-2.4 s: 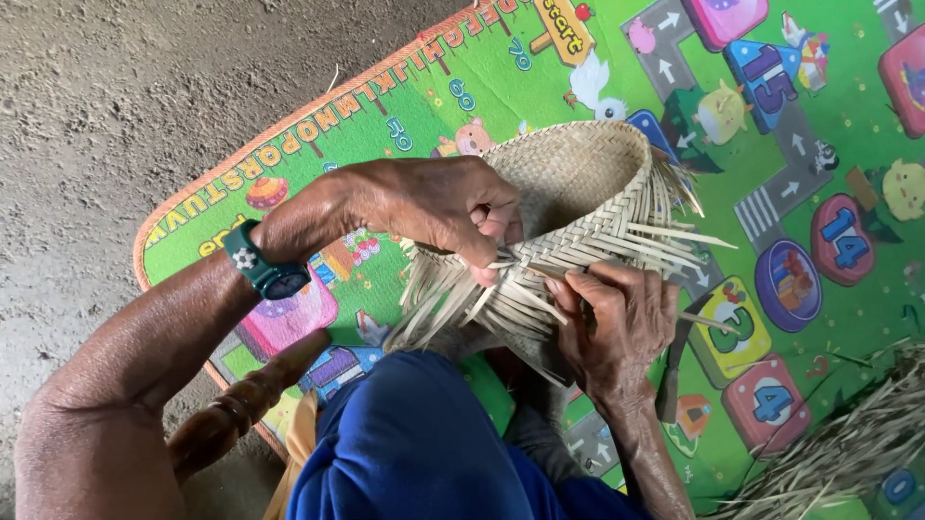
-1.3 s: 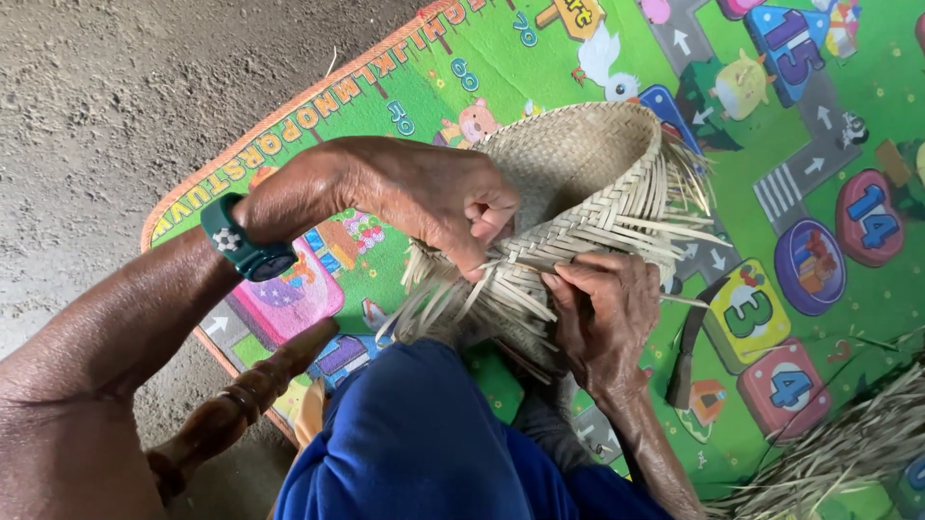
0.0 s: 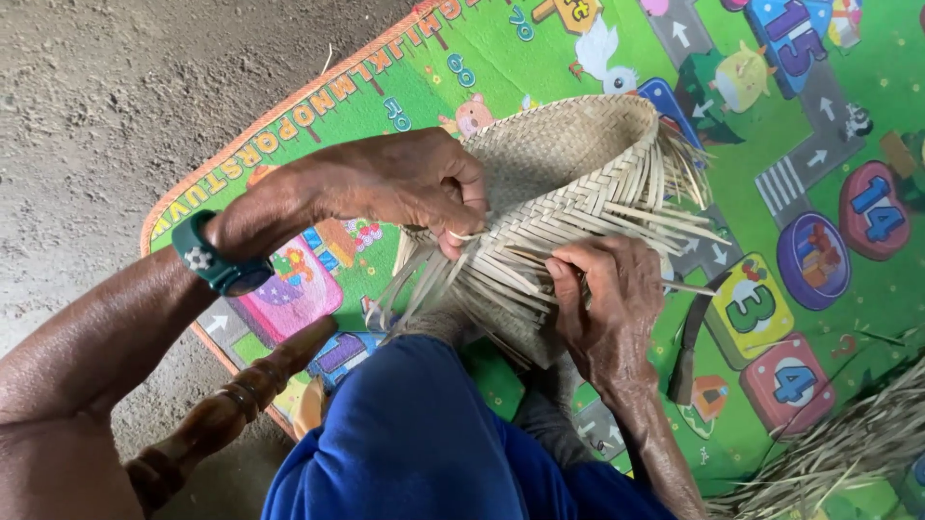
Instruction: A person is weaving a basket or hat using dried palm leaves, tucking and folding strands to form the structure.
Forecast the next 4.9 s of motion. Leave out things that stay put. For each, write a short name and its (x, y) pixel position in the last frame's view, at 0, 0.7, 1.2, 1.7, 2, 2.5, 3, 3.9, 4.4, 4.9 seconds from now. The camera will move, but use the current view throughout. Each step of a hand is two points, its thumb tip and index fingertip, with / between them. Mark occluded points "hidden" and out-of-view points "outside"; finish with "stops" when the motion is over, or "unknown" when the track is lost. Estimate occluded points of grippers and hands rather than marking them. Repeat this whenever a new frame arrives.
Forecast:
woven palm leaf basket: (546, 217) (541, 223) (549, 226) (556, 226) (552, 208) (519, 218) (504, 213) (464, 165) (464, 175) (470, 170)
thin pointed weaving stick: (614, 272) (656, 272) (658, 310) (645, 316) (654, 234) (701, 203) (643, 162) (617, 94) (609, 110) (617, 106)
left hand: (474, 234)/(470, 230) (480, 232)/(472, 221) (476, 218)/(466, 223) (497, 208)/(491, 216) (502, 194)/(491, 201) (484, 175)/(483, 187) (453, 178)/(460, 169) (429, 172)/(451, 159) stops
right hand: (551, 254)/(557, 250) (599, 259)/(580, 249) (570, 276)/(557, 261) (583, 282)/(563, 256) (597, 245)/(575, 221) (603, 208)/(571, 191) (563, 168)/(533, 163) (578, 155)/(495, 143) (587, 166)/(482, 156) (589, 165)/(488, 160)

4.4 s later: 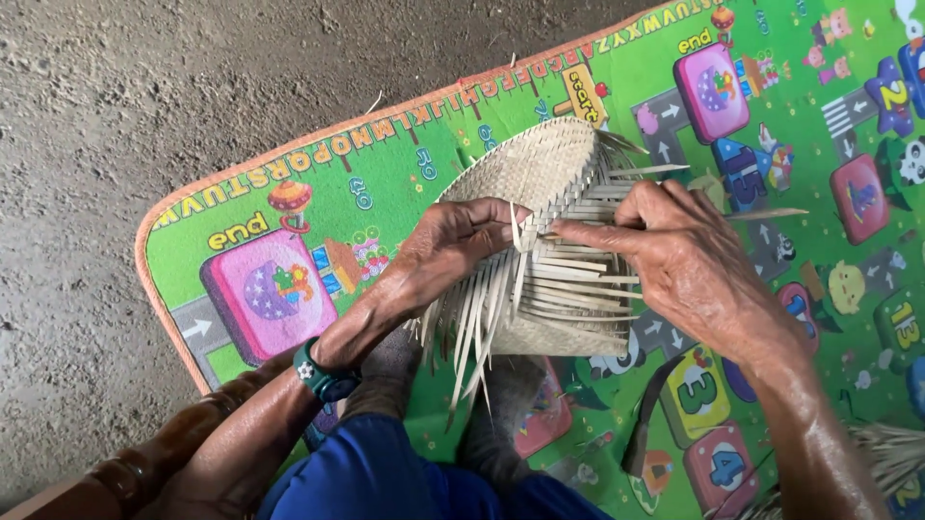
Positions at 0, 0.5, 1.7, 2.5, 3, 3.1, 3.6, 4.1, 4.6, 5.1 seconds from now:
woven palm leaf basket: (538, 246) (542, 243) (545, 232) (558, 217) (542, 229) (542, 228) (534, 221) stops
thin pointed weaving stick: (672, 224) (675, 222) (655, 248) (623, 288) (599, 278) (598, 279) (588, 268) stops
left hand: (510, 240)/(531, 234) (509, 240)/(530, 233) (529, 246)/(543, 205) (525, 213)/(544, 206) (488, 259)/(495, 241) (490, 254)/(493, 238) (479, 254)/(485, 220) (527, 200)/(522, 198) (521, 192)/(529, 171) (507, 200)/(526, 192)
right hand: (641, 259)/(562, 235) (639, 258)/(563, 238) (599, 250)/(578, 230) (535, 237)/(548, 228) (543, 240)/(535, 235) (546, 238)/(536, 234) (538, 235)/(540, 229) (534, 250)/(538, 237) (529, 252)/(533, 237) (526, 251)/(529, 233)

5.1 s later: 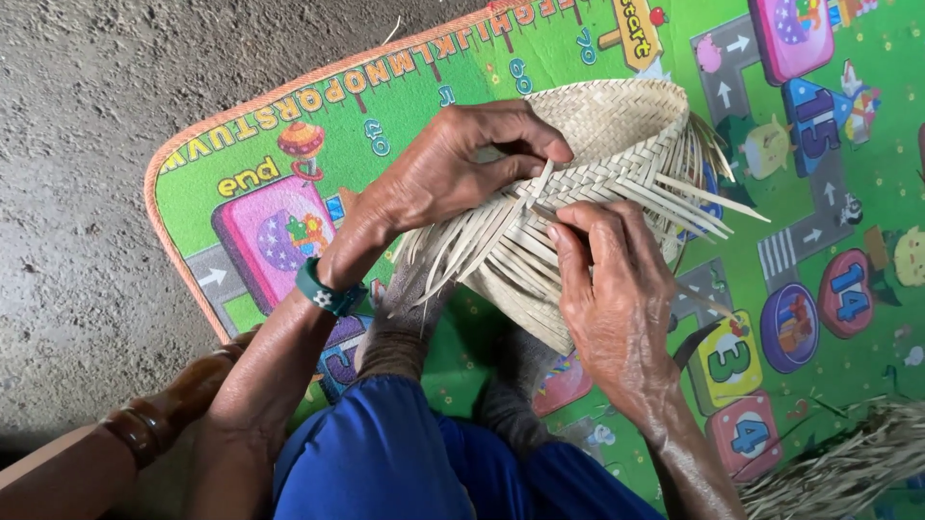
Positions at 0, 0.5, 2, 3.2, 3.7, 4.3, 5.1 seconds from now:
thin pointed weaving stick: (633, 263) (629, 266) (679, 286) (679, 276) (665, 270) (648, 273) (643, 263)
left hand: (537, 170)/(562, 162) (515, 189)/(546, 168) (536, 200)/(536, 203) (550, 202)/(546, 211) (557, 194)/(557, 198) (543, 193)/(532, 172) (497, 214)/(497, 208)
right hand: (554, 233)/(560, 215) (553, 239)/(558, 221) (598, 263)/(577, 236) (592, 262)/(574, 239) (574, 246)/(578, 237) (562, 224)/(562, 226) (556, 223)/(558, 227)

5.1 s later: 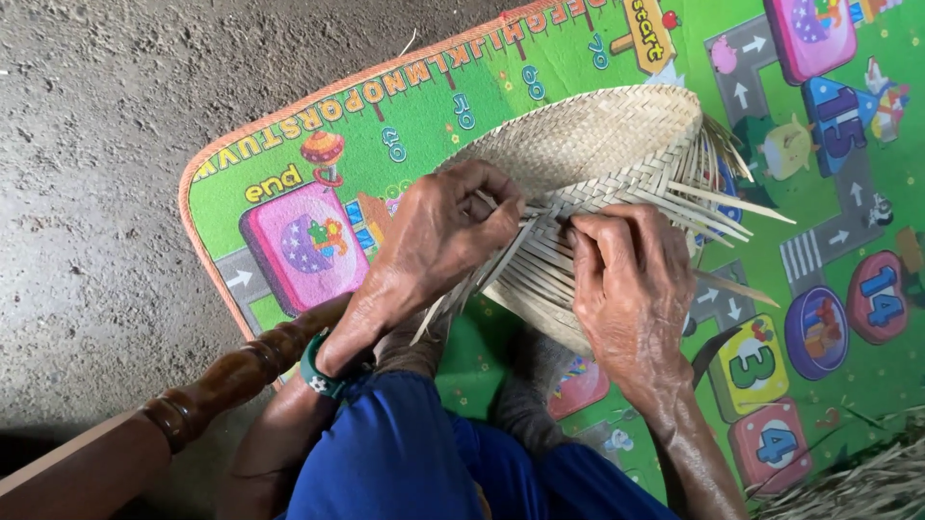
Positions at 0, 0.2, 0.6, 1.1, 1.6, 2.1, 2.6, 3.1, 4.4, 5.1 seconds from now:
woven palm leaf basket: (571, 202) (569, 202) (573, 201) (568, 204) (566, 207) (572, 207) (579, 208) (581, 210) (583, 221) (591, 218)
thin pointed weaving stick: (665, 263) (663, 264) (661, 260) (649, 276) (655, 278) (660, 276) (669, 272) (656, 272) (652, 263) (661, 313)
left hand: (512, 213)/(514, 206) (519, 218)/(525, 212) (512, 217)/(506, 217) (505, 249)/(497, 244) (511, 243)/(501, 238) (510, 235)/(502, 236) (522, 236)/(495, 228) (495, 218)/(486, 224) (511, 243)/(517, 230) (549, 272)/(588, 212)
right hand: (573, 221)/(575, 225) (574, 222)/(578, 225) (571, 224)/(574, 229) (566, 240)/(589, 251) (562, 247)/(596, 251) (557, 248)/(600, 254) (561, 240)/(608, 253) (553, 248)/(599, 252) (570, 252)/(604, 242) (611, 290)/(634, 270)

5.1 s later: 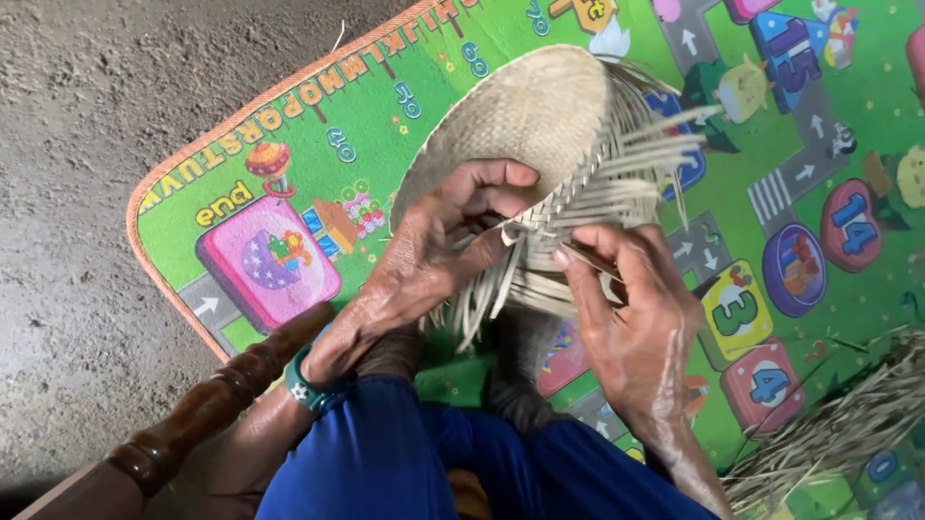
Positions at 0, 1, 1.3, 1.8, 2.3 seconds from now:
woven palm leaf basket: (532, 188) (533, 192) (541, 202) (534, 205) (535, 207)
thin pointed weaving stick: (614, 274) (607, 285) (616, 281) (604, 284) (643, 291)
left hand: (498, 249)/(526, 181) (544, 269)/(565, 210) (526, 258)/(559, 204) (518, 274)/(518, 260) (516, 253)/(527, 244)
right hand: (563, 258)/(582, 234) (561, 279)/(569, 259) (562, 280)/(575, 262) (566, 269)/(572, 266) (597, 272)/(611, 260)

